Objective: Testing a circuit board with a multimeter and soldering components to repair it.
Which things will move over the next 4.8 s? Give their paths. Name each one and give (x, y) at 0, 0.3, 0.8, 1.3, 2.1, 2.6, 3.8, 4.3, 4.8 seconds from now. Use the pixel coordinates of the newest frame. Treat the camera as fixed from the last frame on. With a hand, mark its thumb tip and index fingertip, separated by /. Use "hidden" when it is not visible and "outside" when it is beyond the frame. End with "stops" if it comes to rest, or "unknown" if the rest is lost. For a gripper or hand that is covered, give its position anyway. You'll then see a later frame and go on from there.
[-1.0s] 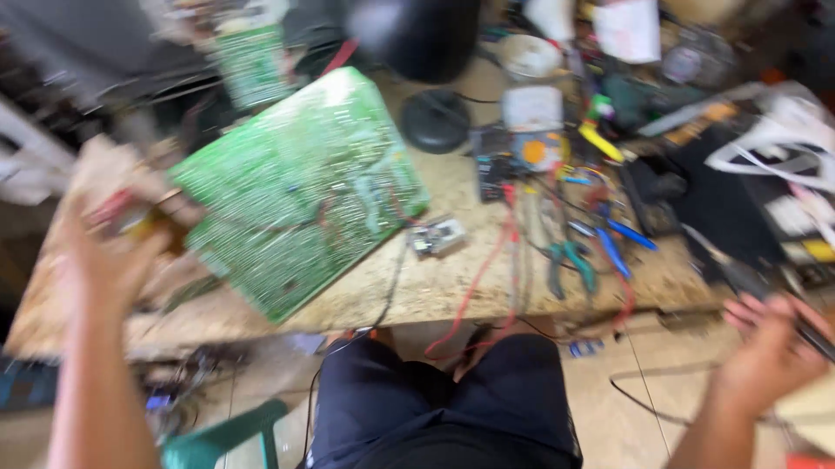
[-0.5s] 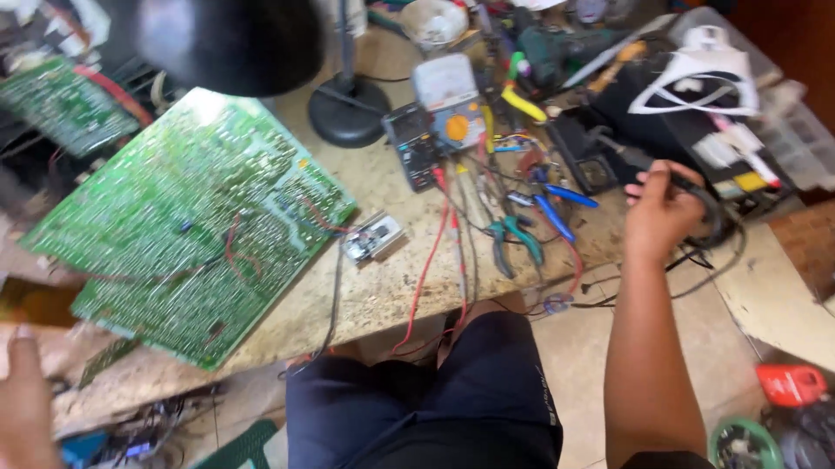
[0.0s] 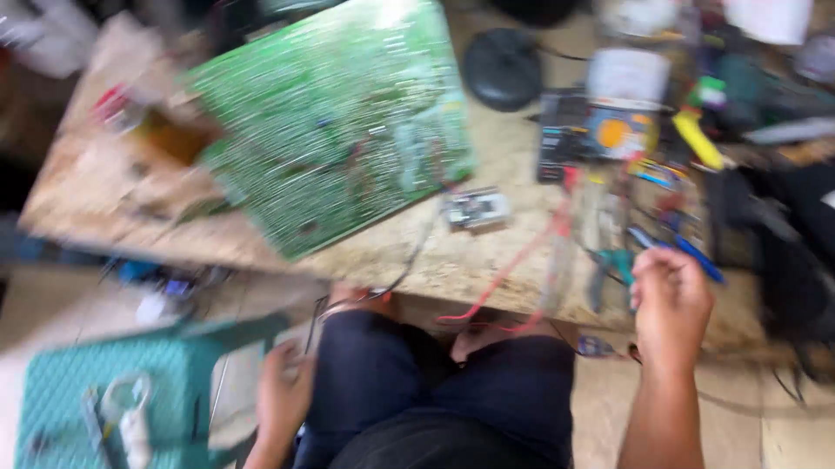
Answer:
red and grey multimeter probe: (556, 258) (572, 251) (596, 247) (460, 187) (441, 146) stops
black power plug with cord: (294, 365) (251, 365) (30, 246) (21, 212) outside (212, 340) (147, 151) (177, 167) (115, 284)
left hand: (309, 360)/(298, 344) (263, 359)/(245, 348) outside/(32, 244) (2, 186)/(21, 210) outside (212, 328)/(216, 329) (172, 172)/(160, 171) (178, 188)/(182, 174) (128, 285)/(127, 286)
right hand: (644, 264)/(650, 256) (570, 262)/(580, 253) (595, 277)/(581, 260) (467, 195)/(450, 177) (442, 145)/(430, 140) stops

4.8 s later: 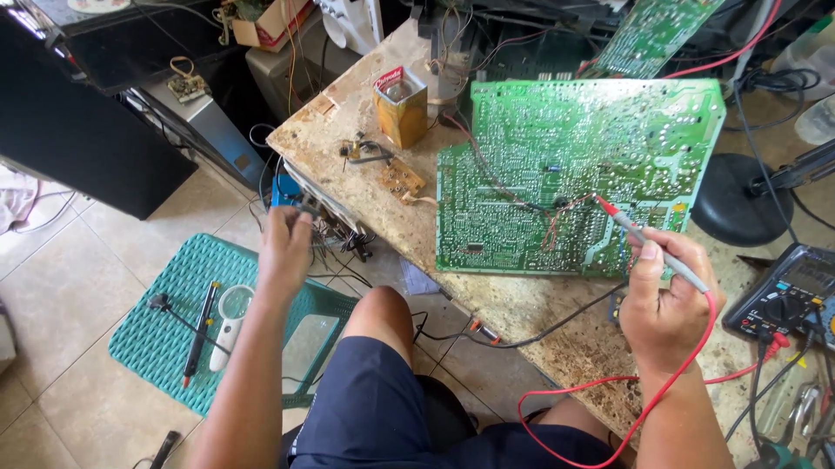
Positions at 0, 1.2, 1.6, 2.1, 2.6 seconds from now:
left hand: (307, 219)/(304, 219) (325, 209)/(316, 207) (326, 212)/(317, 208) (324, 214)/(316, 207) (314, 212)/(308, 205)

